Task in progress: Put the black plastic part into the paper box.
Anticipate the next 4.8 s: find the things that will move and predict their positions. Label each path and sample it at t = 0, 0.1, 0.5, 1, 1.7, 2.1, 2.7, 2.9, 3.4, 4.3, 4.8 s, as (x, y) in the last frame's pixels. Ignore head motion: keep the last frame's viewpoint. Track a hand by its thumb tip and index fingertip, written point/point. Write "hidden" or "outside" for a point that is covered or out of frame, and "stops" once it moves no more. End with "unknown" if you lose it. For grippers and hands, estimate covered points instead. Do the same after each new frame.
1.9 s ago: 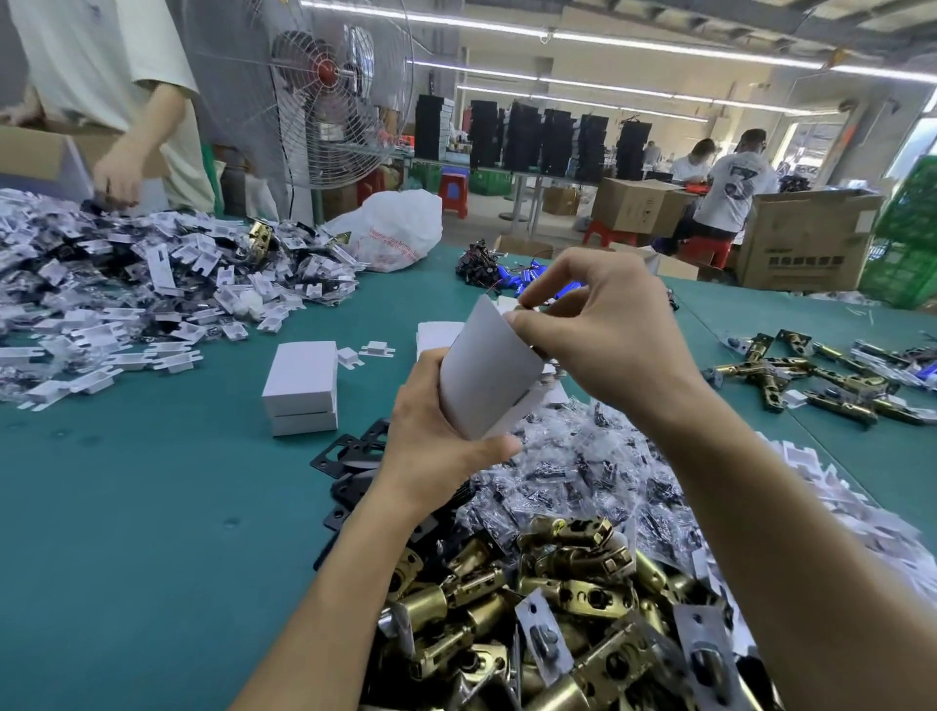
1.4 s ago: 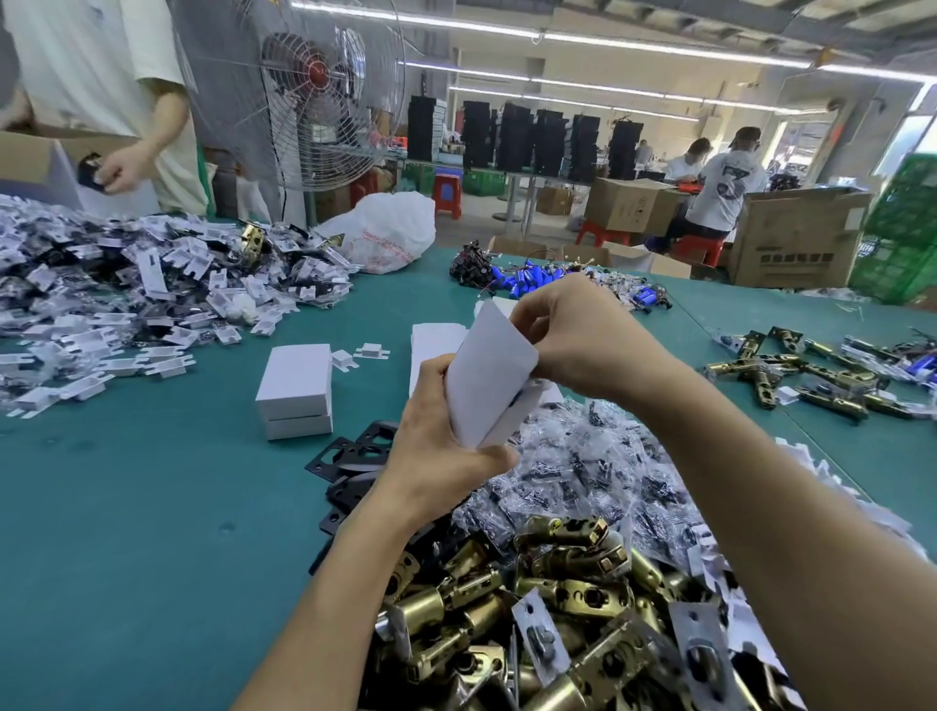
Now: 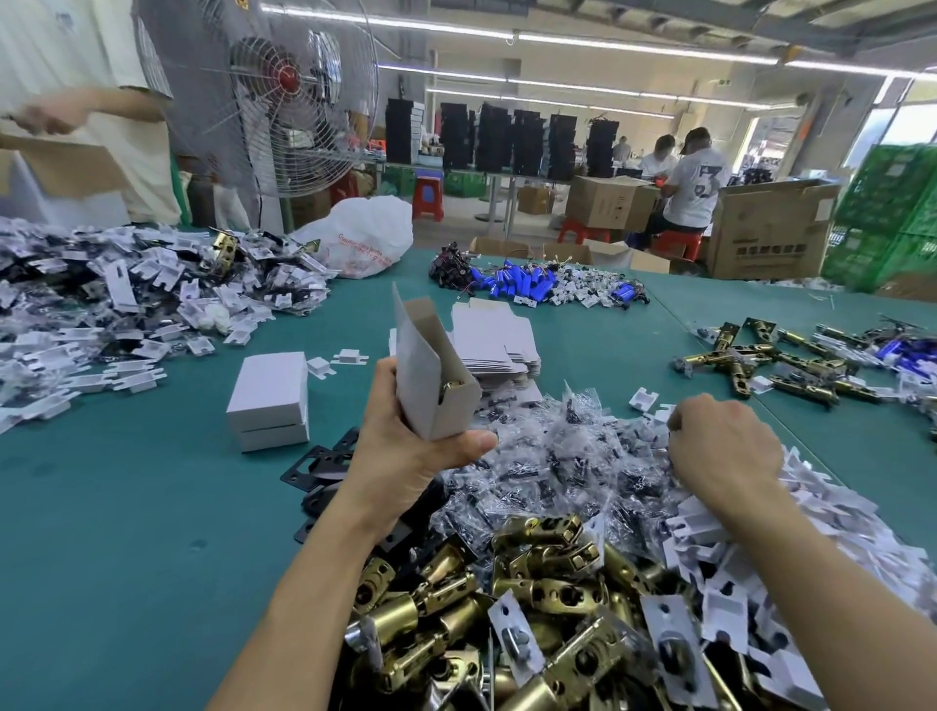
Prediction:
white paper box: (435, 374) (438, 376) (442, 374) (437, 389) (463, 405) (470, 422) (478, 424) (477, 420) (450, 397) (352, 359) (351, 354)
golden metal door latch: (447, 388) (448, 390) (453, 390) hidden hidden hidden hidden hidden hidden (361, 349) (372, 347)
white plastic insert: hidden hidden hidden hidden (554, 330) (508, 369) (518, 351) (507, 358) hidden hidden hidden
left hand: (496, 442)/(442, 361) (498, 445)/(443, 364) (499, 452)/(448, 364) (484, 502)/(497, 411) (492, 526)/(494, 425) (501, 523)/(495, 418) (496, 526)/(493, 425) (495, 522)/(492, 421) (486, 489)/(467, 398) (422, 410)/(356, 361) (415, 402)/(345, 356)
right hand: (701, 432)/(684, 432) (701, 428)/(677, 413) (696, 449)/(688, 446) (691, 444)/(681, 446) (556, 334)/(542, 305) (507, 391)/(501, 343) (512, 364)/(506, 324) (495, 368)/(511, 317) (495, 347)/(498, 333) (414, 496)/(417, 448) (397, 501)/(380, 434)

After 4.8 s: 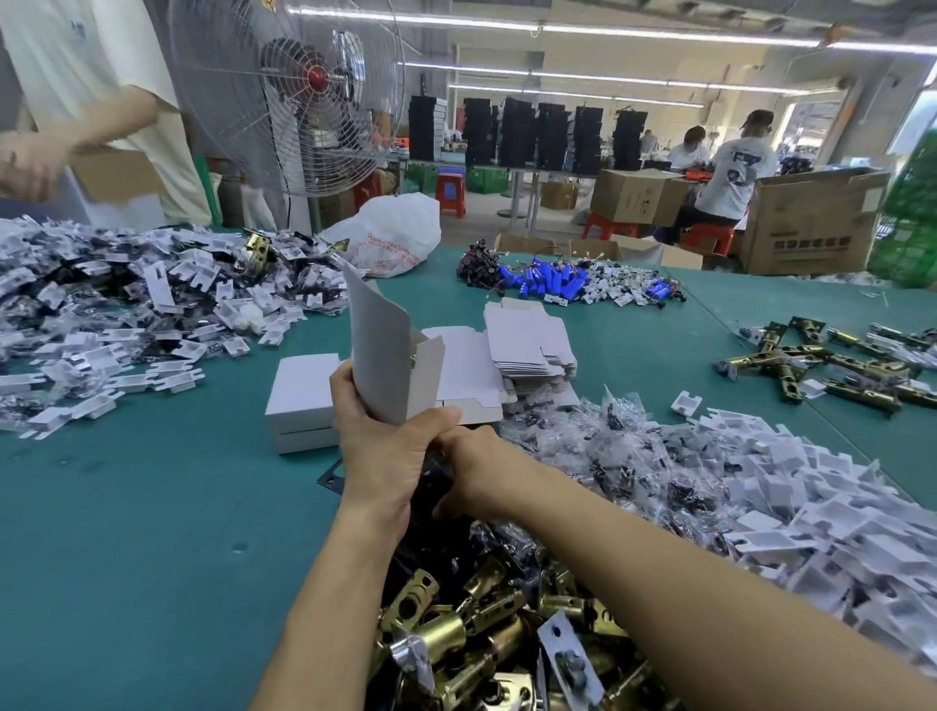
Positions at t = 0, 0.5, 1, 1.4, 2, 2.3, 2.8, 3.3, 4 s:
white paper box: (392, 359) (437, 370) (491, 391) (501, 396) (486, 410) (489, 423) (499, 431) (511, 442) (480, 394)
black strike plate: hidden (538, 381) (577, 362) (545, 400) hidden hidden hidden hidden hidden
left hand: (458, 409)/(386, 360) (489, 435)/(430, 372) (513, 461)/(463, 383) (534, 479)/(489, 390) (533, 509)/(522, 407) (515, 530)/(529, 443) (495, 492)/(531, 460) (507, 521)/(571, 477) (501, 465)/(503, 425)
right hand: (436, 508)/(417, 439) (544, 403)/(530, 364) (580, 365)/(600, 366) (534, 392)/(542, 392) (483, 387)/(471, 394) (500, 405)/(467, 396) (481, 360)/(455, 367) (504, 355)/(505, 368) (609, 496)/(602, 457)

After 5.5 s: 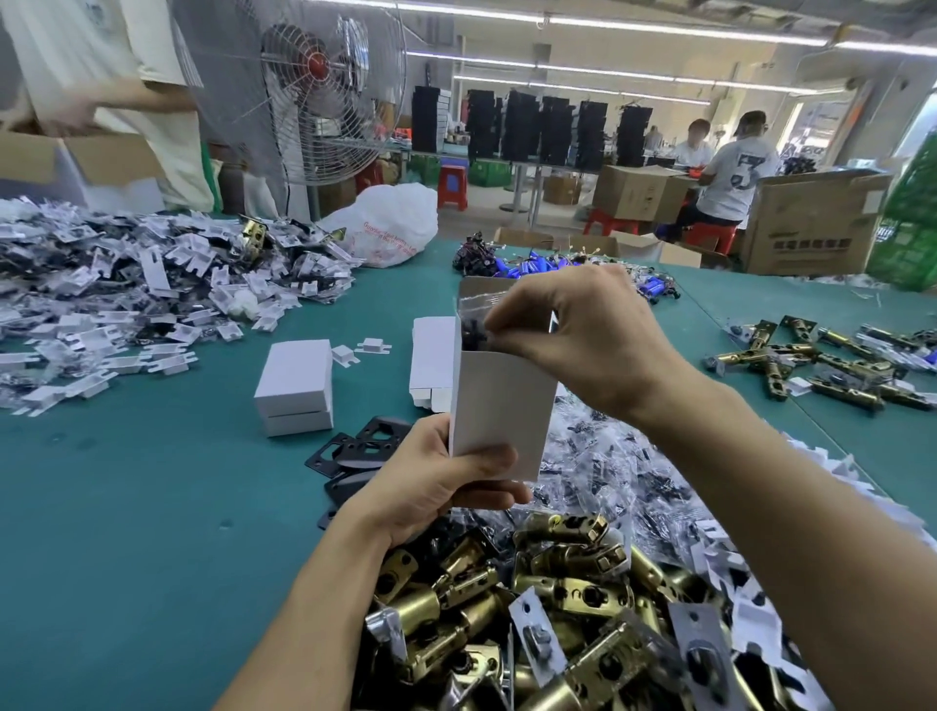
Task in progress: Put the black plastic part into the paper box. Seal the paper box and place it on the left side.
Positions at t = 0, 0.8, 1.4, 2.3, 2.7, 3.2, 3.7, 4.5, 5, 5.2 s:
white paper box: (501, 399) (506, 400) (536, 447) (484, 465) (486, 466) (482, 469) (481, 474) (481, 472) (487, 383) (486, 380)
left hand: (524, 453)/(522, 435) (517, 454)/(516, 439) (540, 451)/(519, 396) (489, 413)/(485, 424) (492, 412)/(456, 376) (478, 390)/(486, 384) (491, 396)/(490, 408) (481, 379)/(488, 391) (438, 330)/(455, 354) (447, 327)/(449, 330)
right hand: (490, 336)/(481, 318) (559, 377)/(551, 328) (559, 425)/(544, 405) (508, 368)/(499, 361) (509, 404)/(499, 385) (512, 420)/(492, 390) (518, 449)/(499, 403) (505, 438)/(507, 407) (507, 391)/(526, 317) (519, 346)/(520, 322)

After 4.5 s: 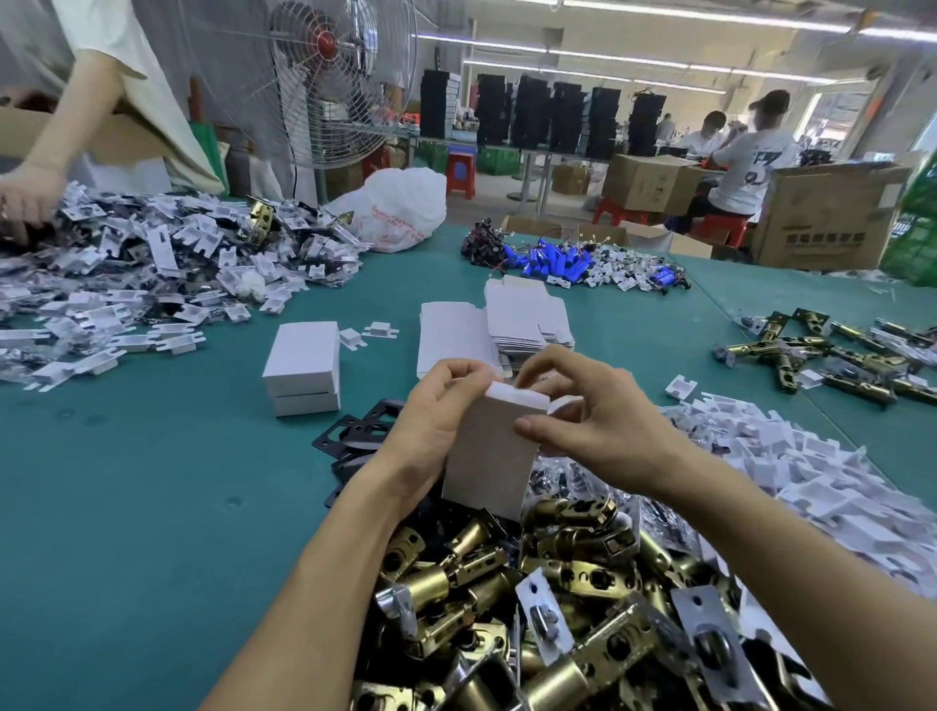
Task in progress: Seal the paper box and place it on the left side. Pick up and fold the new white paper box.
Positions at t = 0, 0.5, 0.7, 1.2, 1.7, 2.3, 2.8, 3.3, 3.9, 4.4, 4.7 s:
white paper box: (492, 452) (501, 364) (501, 360) (515, 365) (533, 377) (315, 322) (307, 330) stops
white paper box: (452, 336) (452, 336) (452, 336) (452, 336) (452, 336) (452, 336) (452, 336) (452, 336) (453, 332) (487, 304) (484, 389)
left hand: (491, 361)/(498, 373) (449, 310)/(466, 336) (459, 306)/(461, 310) (477, 300)/(482, 313) (486, 343)/(474, 369) (302, 319)/(273, 335) (320, 323)/(279, 321) (339, 357)/(295, 330) (348, 359)/(306, 329) (446, 301)/(447, 344) (453, 298)/(528, 353)
right hand: (515, 421)/(518, 389) (517, 373)/(538, 300) (531, 327)/(533, 304) (551, 308)/(527, 313) (570, 333)/(570, 314) (580, 399)/(564, 396) (577, 413)/(560, 410) (549, 403)/(536, 402) (473, 373)/(456, 371) (562, 313)/(550, 323) (542, 448)/(519, 437)

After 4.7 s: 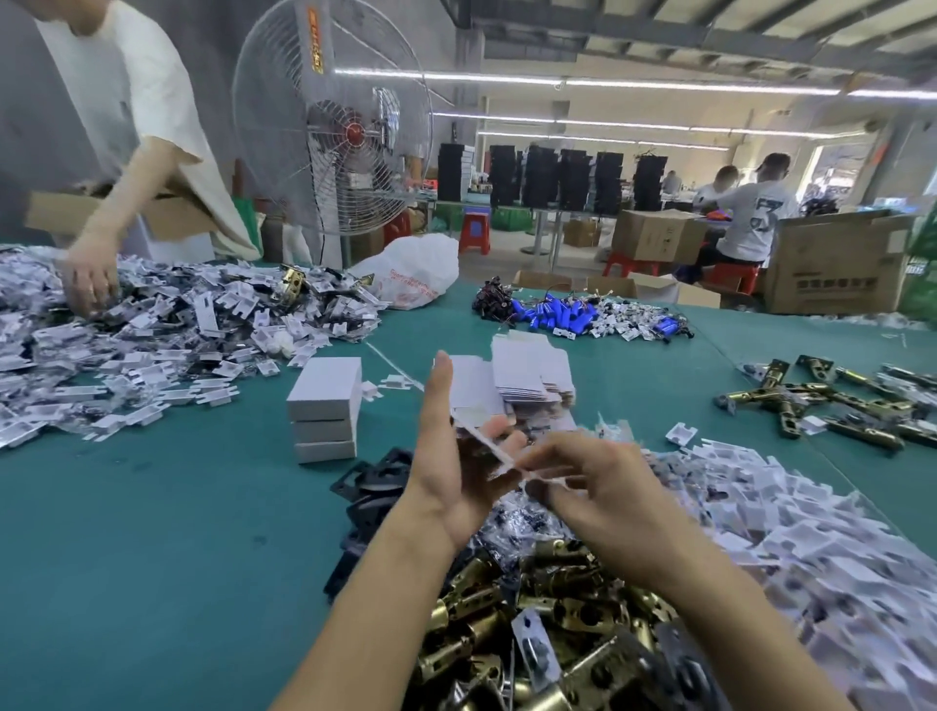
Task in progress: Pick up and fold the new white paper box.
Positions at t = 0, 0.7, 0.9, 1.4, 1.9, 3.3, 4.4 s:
white paper box: (476, 435) (516, 430) (525, 437) (507, 419) (498, 389) (533, 420) (528, 410)
left hand: (450, 357)/(521, 403) (547, 356)/(530, 373) (550, 363)/(541, 388) (555, 377)/(498, 362) (566, 386)/(453, 322) (557, 450)/(546, 370) (535, 446)/(519, 350)
right hand: (532, 489)/(510, 478) (512, 501)/(509, 375) (518, 492)/(518, 367) (571, 453)/(519, 398) (559, 457)/(528, 423) (556, 397)/(554, 376) (548, 410)/(546, 390)

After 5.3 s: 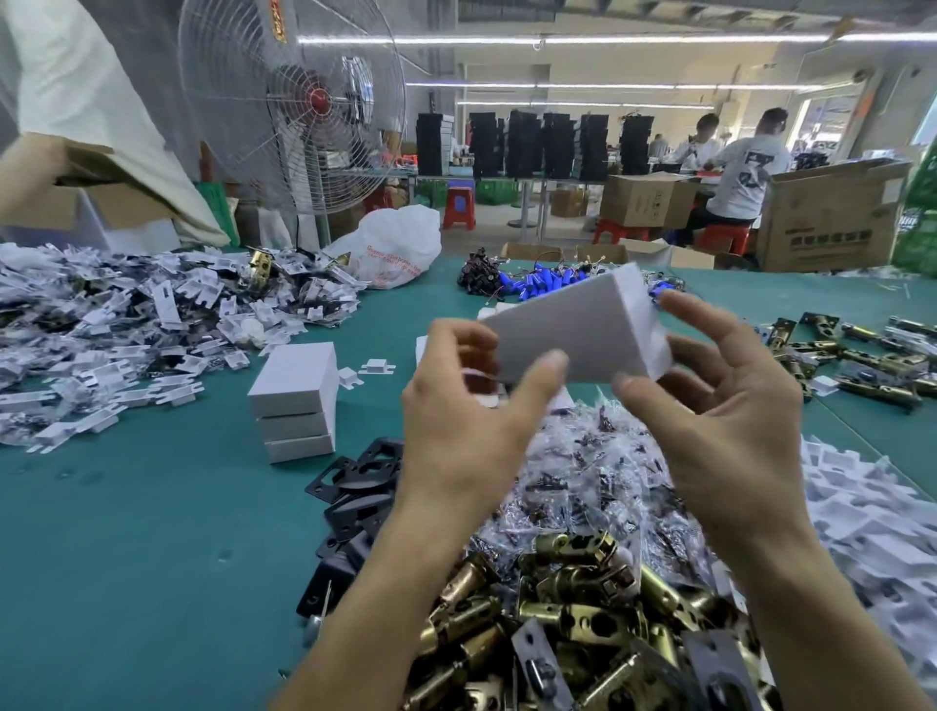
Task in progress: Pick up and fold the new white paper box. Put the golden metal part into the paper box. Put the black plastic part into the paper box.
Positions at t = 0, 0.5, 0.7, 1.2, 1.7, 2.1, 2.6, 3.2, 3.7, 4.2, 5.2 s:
white paper box: (578, 333) (436, 366) (461, 363) (503, 366) (544, 391) (555, 399) (601, 419) (509, 383) (474, 352) (489, 373) (544, 407)
golden metal door latch: (575, 547) (575, 547) (558, 545) (646, 349) (660, 326) (656, 358) hidden hidden hidden (484, 388) hidden
white plastic insert: hidden hidden hidden hidden hidden hidden hidden hidden hidden (786, 449) (716, 313)
left hand: (574, 350)/(505, 334) (485, 339)/(445, 327) (546, 386)/(455, 325) (551, 444)/(498, 352) (583, 476)/(544, 361) (583, 476)/(550, 354) (603, 501)/(590, 388) (579, 427)/(523, 330) (557, 422)/(502, 352) (567, 450)/(506, 359) (584, 502)/(561, 386)
right hand: (614, 382)/(658, 291) (546, 508)/(552, 486) (542, 558)/(555, 521) (685, 343)/(695, 303) (724, 292)/(751, 264) (647, 333)/(686, 302) (627, 430)/(630, 431) (686, 365)/(655, 367) (804, 468)/(790, 460) (779, 461)/(780, 440) (710, 308)/(697, 245)

